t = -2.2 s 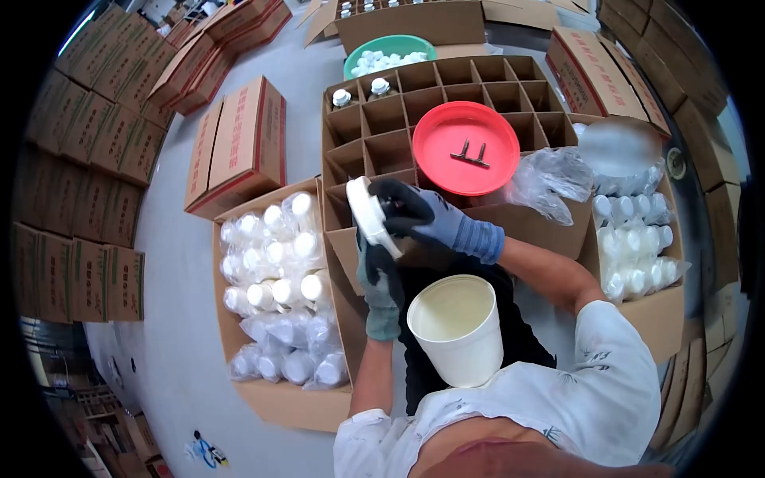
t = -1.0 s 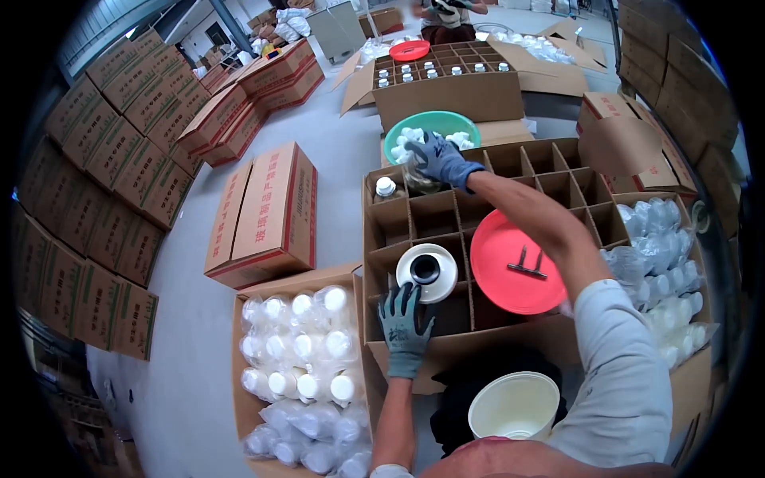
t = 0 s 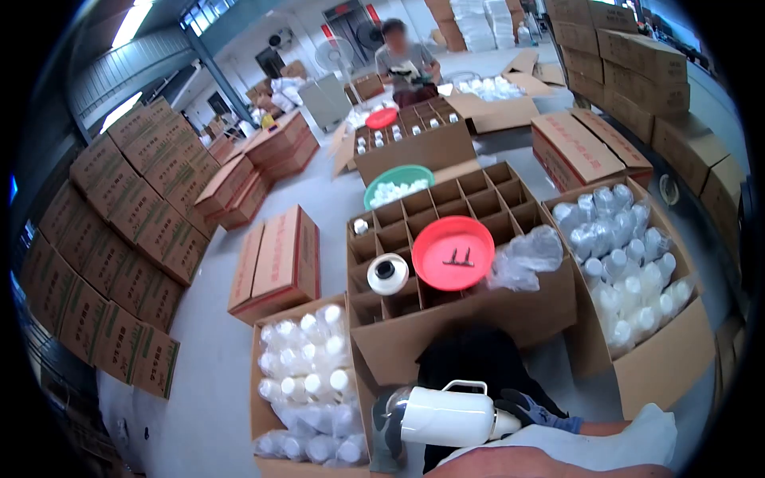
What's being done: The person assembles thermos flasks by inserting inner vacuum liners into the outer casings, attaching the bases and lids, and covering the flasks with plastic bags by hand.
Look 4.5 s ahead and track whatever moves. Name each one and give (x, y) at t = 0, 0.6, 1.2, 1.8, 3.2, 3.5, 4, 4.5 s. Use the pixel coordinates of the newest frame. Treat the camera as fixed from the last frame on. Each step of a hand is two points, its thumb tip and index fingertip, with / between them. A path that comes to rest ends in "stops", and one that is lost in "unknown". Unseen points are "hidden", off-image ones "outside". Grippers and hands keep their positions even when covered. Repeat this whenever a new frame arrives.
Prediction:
cream thermos casing: (447, 417) (426, 419) (406, 394) (412, 414) (417, 389) (435, 395) (436, 386) (436, 386)
cream round thermos base: (387, 274) (387, 274) (387, 274) (387, 274) (387, 274) (387, 274) (382, 281) (407, 306)
silver vacuum liner: hidden hidden (425, 357) (446, 400) hidden hidden (439, 371) (439, 371)
cream cup lid: (507, 423) (488, 422) (465, 421) (478, 423) (473, 387) (457, 430) stops
left hand: (409, 411)/(392, 388) (425, 433)/(412, 411) (423, 424)/(410, 408) (415, 425)/(400, 406) (389, 404)/(383, 387) (432, 375)/(422, 371) (401, 335)/(403, 326) (409, 322)/(394, 297)
right hand: (512, 376)/(528, 350) (474, 430)/(462, 378) (410, 383)/(411, 339) (471, 428)/(460, 387) (483, 395)/(478, 370) (476, 378)/(475, 362) (381, 285)/(366, 278) (404, 295)/(392, 297)

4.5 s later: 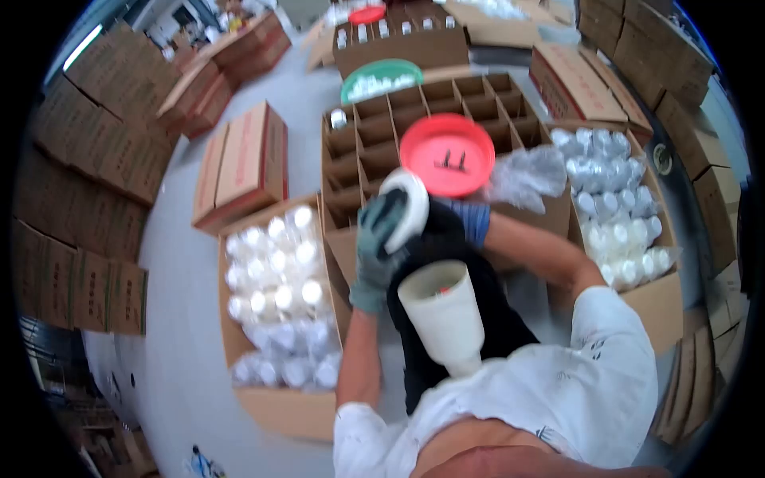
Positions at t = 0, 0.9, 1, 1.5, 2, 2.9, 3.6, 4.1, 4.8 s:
cream thermos casing: (442, 313) (442, 313) (442, 313) (442, 313) (459, 326) (508, 298) (490, 282) (413, 301) (402, 309)
cream round thermos base: (404, 210) (397, 196) (402, 201) (428, 280) (456, 295) (544, 290) (535, 273) (436, 258) (420, 281)
cream cup lid: (464, 366) (464, 366) (464, 366) (464, 366) (462, 363) (428, 304) (408, 302) (391, 353) (379, 347)
two-pronged metal key: (451, 165) (451, 165) (451, 165) (451, 165) (451, 165) (451, 165) (451, 165) (449, 164) (433, 252)
left hand: (409, 231)/(392, 199) (417, 222)/(401, 194) (424, 235)/(415, 203) (426, 306)/(432, 274) (425, 298)/(423, 272) (495, 317)/(510, 300) (485, 301)/(502, 282) (371, 294)/(379, 286) (368, 288)/(381, 284)
right hand: (402, 197)/(384, 199) (395, 203)/(386, 183) (401, 204)/(388, 196) (432, 238)/(423, 235) (454, 293)/(437, 273) (527, 258)/(505, 265) (514, 268)/(500, 243) (457, 175)/(459, 161) (454, 260)/(428, 243)

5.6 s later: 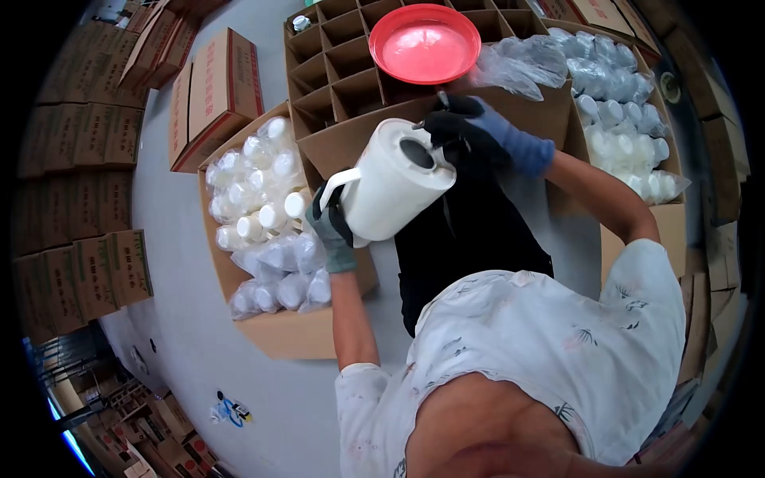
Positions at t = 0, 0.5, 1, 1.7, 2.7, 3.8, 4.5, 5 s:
cream thermos casing: (388, 189) (392, 182) (445, 238) (463, 241) stops
cream round thermos base: (416, 154) (435, 152) (490, 266) (500, 278) hidden hidden hidden hidden
cream cup lid: (359, 240) (378, 206) (402, 166) (439, 177) stops
two-pronged metal key: (433, 125) (436, 124) (418, 60) (427, 60) stops
clear plastic bag: (521, 65) (521, 65) (521, 65) (507, 24) (410, 126) (503, 185) (514, 187) (518, 209)
left hand: (334, 194)/(334, 181) (335, 192)/(340, 171) (440, 224)/(467, 212) (431, 57)/(416, 19) (383, 192)/(375, 178) (472, 245)/(455, 210) (477, 239)/(462, 204) (455, 280)/(456, 267)
right hand: (440, 131)/(429, 128) (430, 141)/(424, 137) (440, 61)/(443, 51) (534, 7)/outside (476, 148)/(476, 131) (503, 260)/(507, 239) (521, 249)/(522, 226) (536, 279)/(528, 270)

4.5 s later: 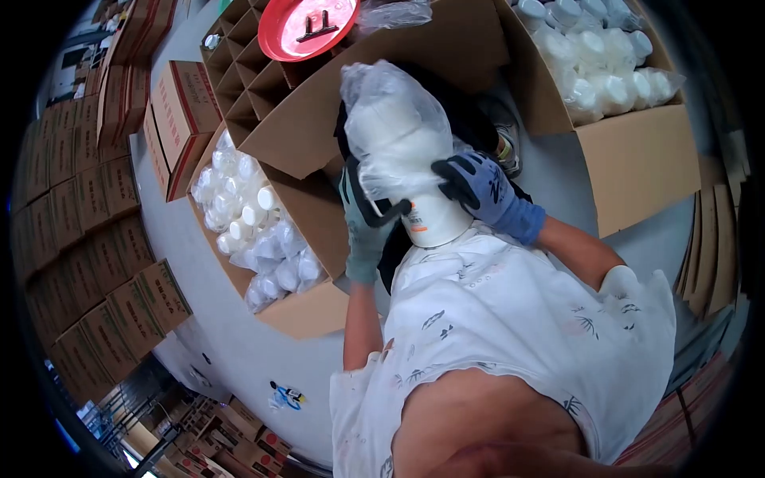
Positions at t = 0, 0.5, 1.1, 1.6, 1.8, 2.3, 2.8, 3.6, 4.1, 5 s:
cream thermos casing: (418, 191) (418, 191) (421, 177) (430, 105) (459, 64) (661, 28) hidden hidden hidden hidden
cream cup lid: (385, 123) (385, 123) (382, 115) (363, 29) outside outside hidden hidden hidden hidden
clear plastic bag: (394, 134) (432, 150) (435, 152) (443, 60) (478, 23) (662, 19) hidden hidden hidden hidden
lavender thermos casing: hidden hidden (653, 47) (637, 46) (650, 41) (680, 129) (533, 13) (268, 185) (378, 200) (392, 176)
lavender cup lid: hidden hidden (659, 41) (643, 39) (663, 31) (686, 166) (520, 102) (363, 68) (282, 10) (282, 10)
lavender round thermos base: hidden hidden hidden hidden hidden (682, 102) outside (194, 207) (302, 179) (307, 163)
left hand: (386, 197)/(356, 168) (389, 241)/(383, 228) (373, 179)/(377, 174) (375, 45)/(375, 45) (402, 7)/(403, 6) (643, 33)/(641, 35) outside (228, 228)/(220, 205) (288, 186)/(288, 168) (263, 217)/(268, 189)
right hand: (440, 196)/(434, 171) (480, 224)/(472, 214) (609, 98)/(604, 83) (625, 51)/(625, 51) (653, 53)/(652, 50) (664, 163)/(661, 156) (581, 101)/(582, 70) (339, 119)/(299, 67) (304, 203)/(288, 184) (342, 141)/(320, 122)

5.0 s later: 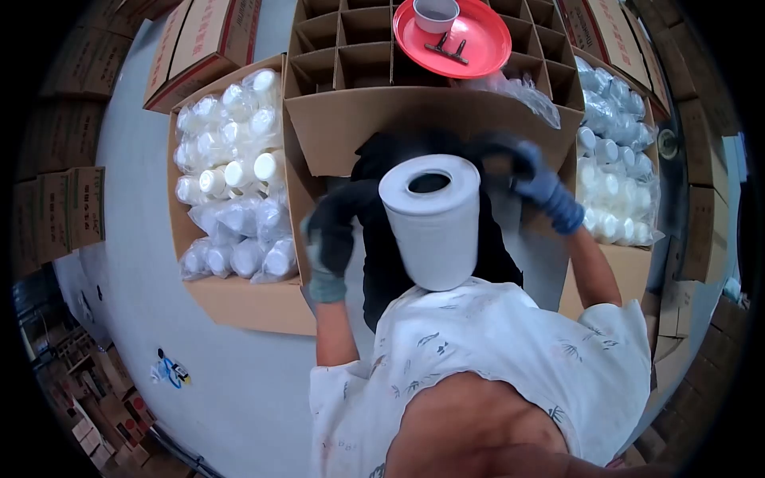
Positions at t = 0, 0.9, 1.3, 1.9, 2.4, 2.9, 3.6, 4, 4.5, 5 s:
lavender thermos casing: (434, 232) (434, 232) (434, 232) (434, 232) (434, 232) (434, 232) (375, 250) (381, 234) (356, 208) (404, 228)
lavender round thermos base: (429, 183) (351, 80) (367, 62) (356, 49) stops
silver vacuum liner: outside outside outside outside outside (374, 108) (414, 236) (403, 200) (399, 207) (395, 214)
left hand: (350, 210)/(362, 180) (317, 83)/(343, 70) (349, 98)/(370, 80) (311, 58)/(289, 46) (311, 45)/(269, 29) (351, 126)/(293, 49) (364, 273)/(346, 240) (389, 260)/(378, 232) (311, 200)/(304, 186) (389, 169)/(376, 157)
right hand: (484, 190)/(472, 159) (367, 94)/(333, 57) (357, 45)/(343, 39) outside outside (449, 148)/(433, 122) (432, 290)/(414, 214) (406, 256)/(389, 173) (452, 247)/(443, 197) (351, 56)/(326, 44)

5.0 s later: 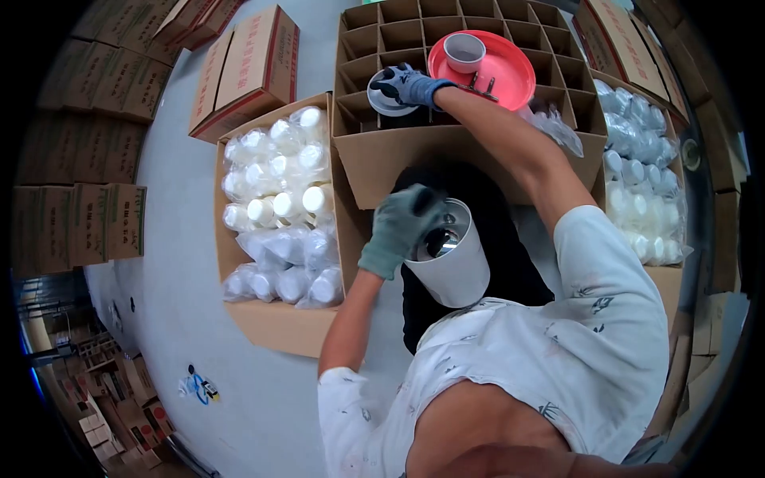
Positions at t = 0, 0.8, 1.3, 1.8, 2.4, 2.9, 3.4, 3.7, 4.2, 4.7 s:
lavender thermos casing: (447, 255) (461, 261) (461, 261) (469, 274) (499, 277) (512, 289) (515, 256) (522, 240) (474, 208) (400, 201)
lavender round thermos base: (393, 92) (391, 129) (434, 145) (461, 239) (531, 265) (548, 274) (546, 230) (552, 231) (490, 170) (421, 172)
silver vacuum liner: (440, 240) (462, 247) (462, 247) hidden hidden hidden hidden hidden hidden hidden
left hand: (433, 201)/(421, 191) (366, 135)/(393, 107) (450, 199)/(456, 153) (456, 268)/(474, 236) (462, 252)/(462, 234) (463, 259)/(468, 253) (462, 237)/(469, 221) (479, 233)/(494, 214) (399, 202)/(403, 182) (344, 206)/(351, 195)
right hand: (392, 96)/(369, 86) (420, 156)/(407, 101) (434, 133)/(408, 126) (453, 216)/(437, 197) (537, 255)/(529, 228) (541, 293)/(521, 264) (546, 224)/(532, 198) (545, 193)/(526, 189) (493, 169)/(483, 140) (479, 91)/(467, 78)

